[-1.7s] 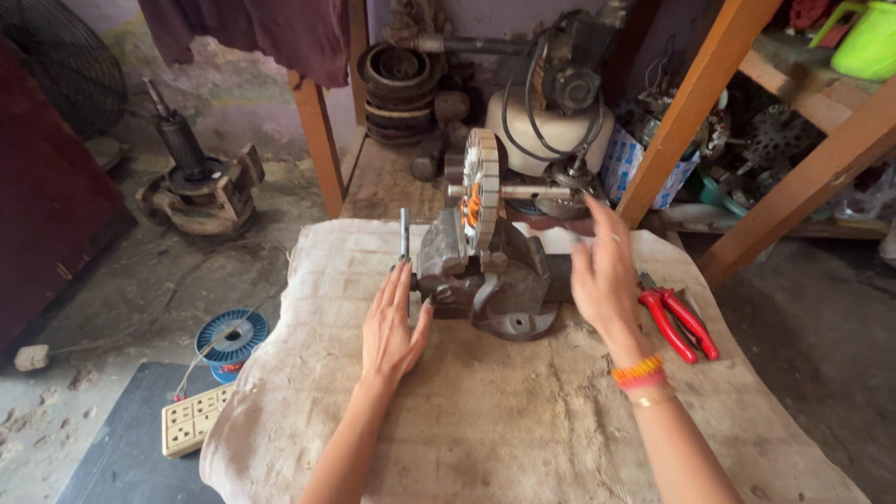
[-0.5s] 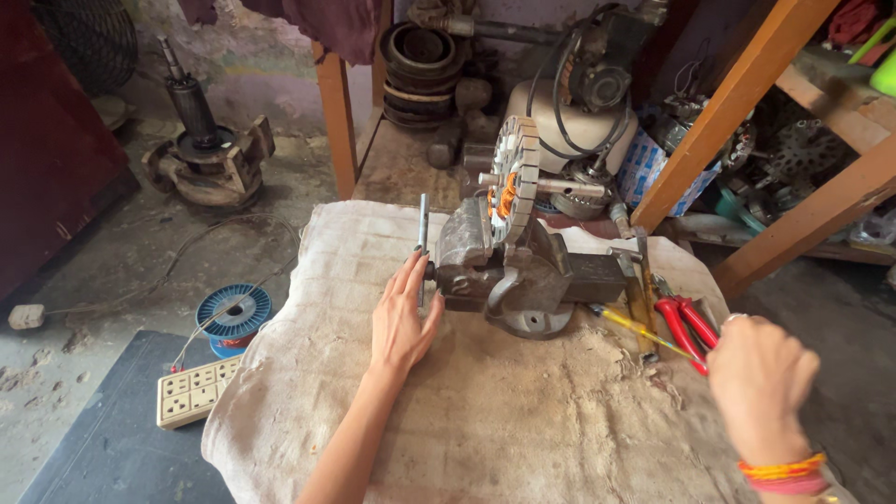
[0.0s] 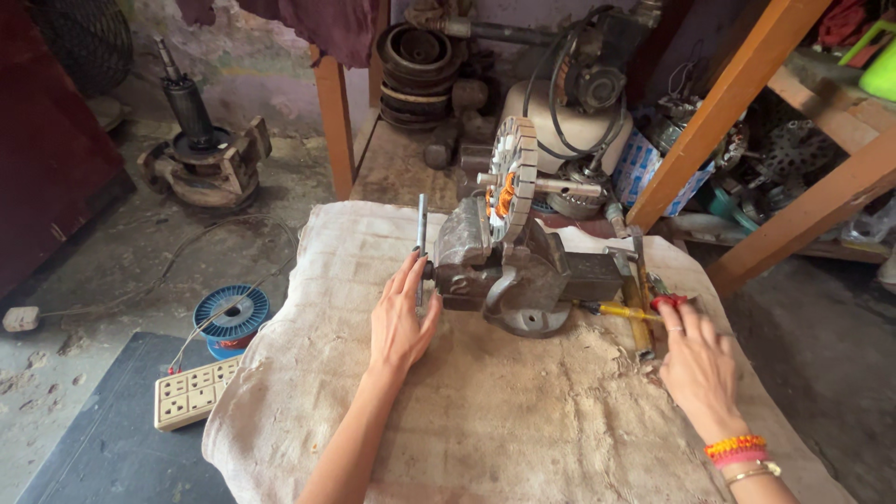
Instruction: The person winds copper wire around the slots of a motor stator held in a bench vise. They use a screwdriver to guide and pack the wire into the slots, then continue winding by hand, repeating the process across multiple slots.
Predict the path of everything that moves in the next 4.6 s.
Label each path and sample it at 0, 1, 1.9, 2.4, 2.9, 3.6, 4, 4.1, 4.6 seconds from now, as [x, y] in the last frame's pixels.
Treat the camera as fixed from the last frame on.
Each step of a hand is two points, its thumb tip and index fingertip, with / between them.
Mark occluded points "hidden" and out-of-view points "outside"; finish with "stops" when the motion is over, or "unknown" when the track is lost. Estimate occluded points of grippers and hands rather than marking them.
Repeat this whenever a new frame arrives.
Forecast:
yellow-handled screwdriver: [647, 316] [785, 246] [666, 251] [603, 264] [646, 237] [666, 283] [647, 320] [647, 307] [662, 326]
left hand: [435, 295]/[421, 255] [433, 296]/[418, 257] [487, 170]/[483, 139] [495, 182]/[483, 148] stops
right hand: [675, 350]/[671, 309] [705, 223]/[696, 217] [594, 215]/[578, 206] [554, 220]/[549, 203] [574, 199]/[563, 191] [670, 313]/[679, 308] [658, 337]/[671, 329] [660, 301]/[670, 286] [551, 201]/[547, 171]

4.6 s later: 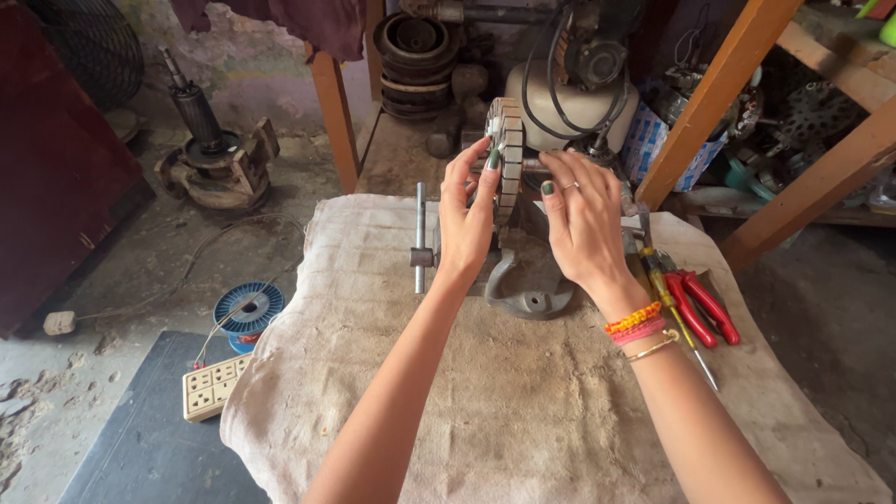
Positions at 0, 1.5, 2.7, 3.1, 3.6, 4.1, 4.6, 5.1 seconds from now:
thin copper wire: hidden hidden hidden hidden hidden [530, 208] [540, 208] [482, 181]
left hand: [491, 167]/[486, 138] [498, 171]/[490, 142] [500, 170]/[490, 141] [499, 171]/[489, 143] [498, 170]/[490, 143] [503, 232]/[491, 181] [521, 224]/[535, 203] [469, 176]/[484, 174]
right hand: [550, 182]/[546, 151] [554, 194]/[530, 163] [552, 203]/[528, 168] [554, 206]/[528, 170] [553, 207]/[527, 172] [553, 226]/[543, 193] [567, 235]/[551, 197] [563, 204]/[544, 149]

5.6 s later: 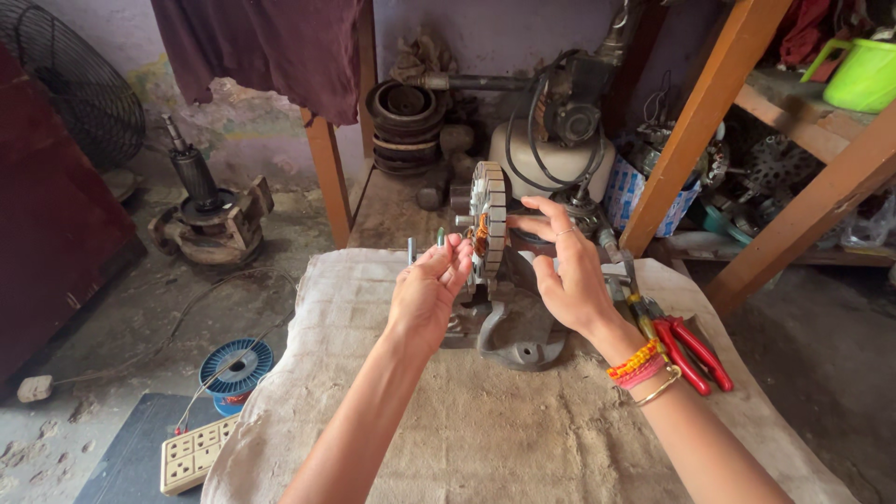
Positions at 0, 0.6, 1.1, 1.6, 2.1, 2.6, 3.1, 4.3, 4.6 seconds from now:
thin copper wire: [466, 235] [462, 226] [475, 232] [516, 204] [522, 208] [537, 267] [540, 275] [455, 229] [460, 231]
left hand: [442, 245]/[455, 241] [427, 235]/[439, 228] [467, 213]/[465, 202] [472, 215]/[470, 199] [475, 224]/[474, 200] [486, 252]/[498, 218] [513, 296]/[529, 273] [396, 221]/[412, 241] [436, 240]/[438, 207]
right hand: [545, 258]/[529, 202] [551, 244]/[546, 207] [483, 261]/[497, 214] [550, 194]/[558, 166] [557, 213]/[558, 192] [561, 281]/[561, 251] [558, 290]/[569, 243] [551, 259]/[530, 197] [551, 259]/[541, 197]

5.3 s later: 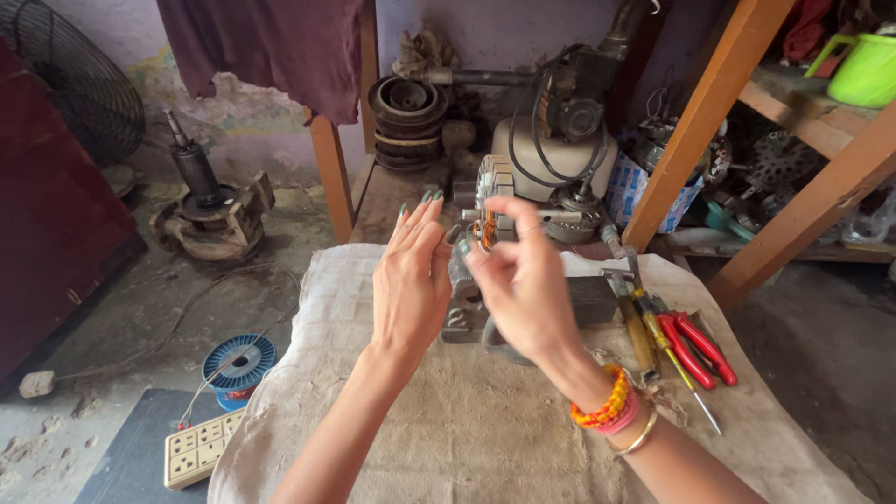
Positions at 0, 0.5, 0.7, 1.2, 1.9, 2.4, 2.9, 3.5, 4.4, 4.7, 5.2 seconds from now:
thin copper wire: [463, 238] [522, 199] [527, 199] [540, 205] hidden hidden [515, 254] [479, 229] [474, 228] [465, 228] [451, 227]
left hand: [444, 242]/[441, 236] [469, 214]/[460, 204] [466, 219]/[472, 205] [460, 212]/[474, 201] [511, 280]/[535, 254] [514, 283]/[528, 260] [499, 257]/[508, 242] [477, 228]/[474, 238] [463, 228]/[464, 234] [448, 220]/[451, 230] [415, 220]/[428, 232]
right hand: [472, 250]/[487, 206] [547, 183]/[557, 168] [555, 191]/[558, 176] [580, 196]/[577, 182] [572, 333]/[551, 301] [559, 280]/[567, 200] [539, 281]/[533, 210] [535, 272]/[530, 206] [543, 259]/[537, 204] [545, 251]/[535, 202] [539, 251]/[531, 196]

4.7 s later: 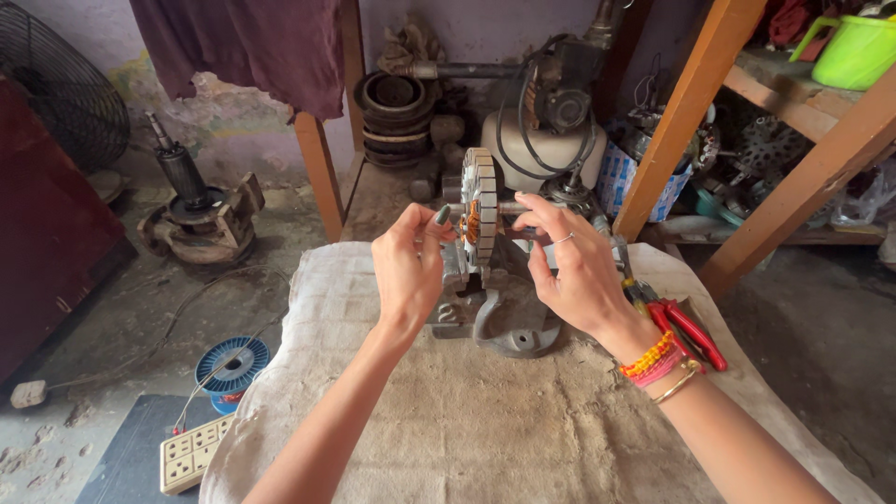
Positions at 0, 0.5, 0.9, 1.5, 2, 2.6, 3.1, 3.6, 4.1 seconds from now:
thin copper wire: [454, 223] [440, 222] [444, 212] [448, 211] [454, 207] [511, 196] [515, 209] [514, 230] [513, 256]
left hand: [435, 215]/[439, 225] [403, 216]/[417, 228] [393, 216]/[406, 213] [439, 191]/[440, 217] [451, 190]/[449, 212] [452, 233]/[462, 199] [443, 248]/[461, 216] [479, 260]/[496, 226] [499, 275]/[511, 256]
right hand: [533, 243]/[522, 194] [527, 243]/[518, 188] [539, 239]/[542, 177] [460, 225]/[474, 163] [467, 218]/[479, 163] [535, 181]/[557, 151] [539, 203]/[542, 178] [553, 284]/[551, 247] [536, 278]/[539, 225]

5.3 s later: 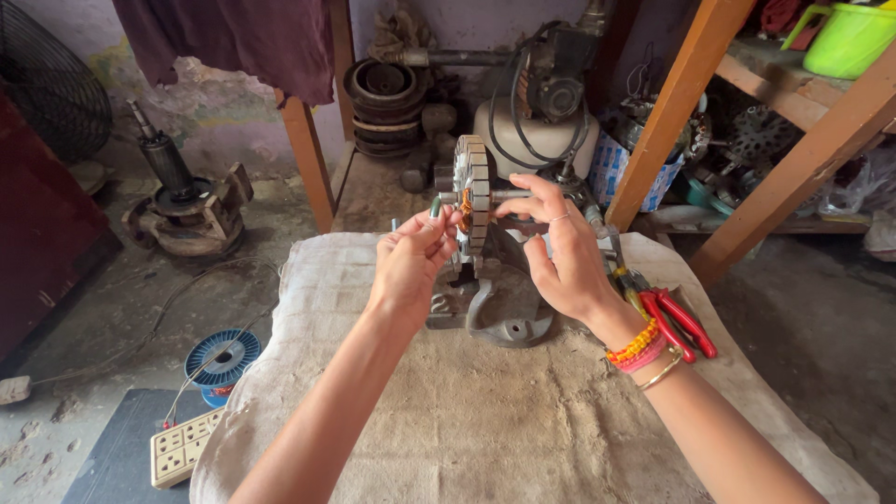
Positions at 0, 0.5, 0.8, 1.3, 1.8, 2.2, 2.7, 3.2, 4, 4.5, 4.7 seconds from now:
thin copper wire: [451, 214] [445, 201] [459, 203] [508, 191] [515, 194] [523, 224] hidden hidden [492, 234] [455, 200] [456, 205]
left hand: [439, 217]/[450, 214] [420, 196]/[428, 191] [448, 182]/[449, 172] [445, 202]/[440, 172] [448, 229]/[451, 187] [445, 227]/[444, 184] [492, 264]/[500, 231] [488, 265]/[496, 249] [488, 250]/[489, 239] [436, 201]/[440, 203] [441, 209]/[447, 206]
right hand: [539, 238]/[521, 179] [502, 231]/[506, 170] [485, 223]/[497, 166] [535, 182]/[554, 146] [543, 198]/[549, 164] [554, 236]/[556, 201] [530, 284]/[532, 240] [534, 248]/[536, 203] [514, 257]/[498, 188] [528, 243]/[523, 168] [521, 237]/[522, 163]

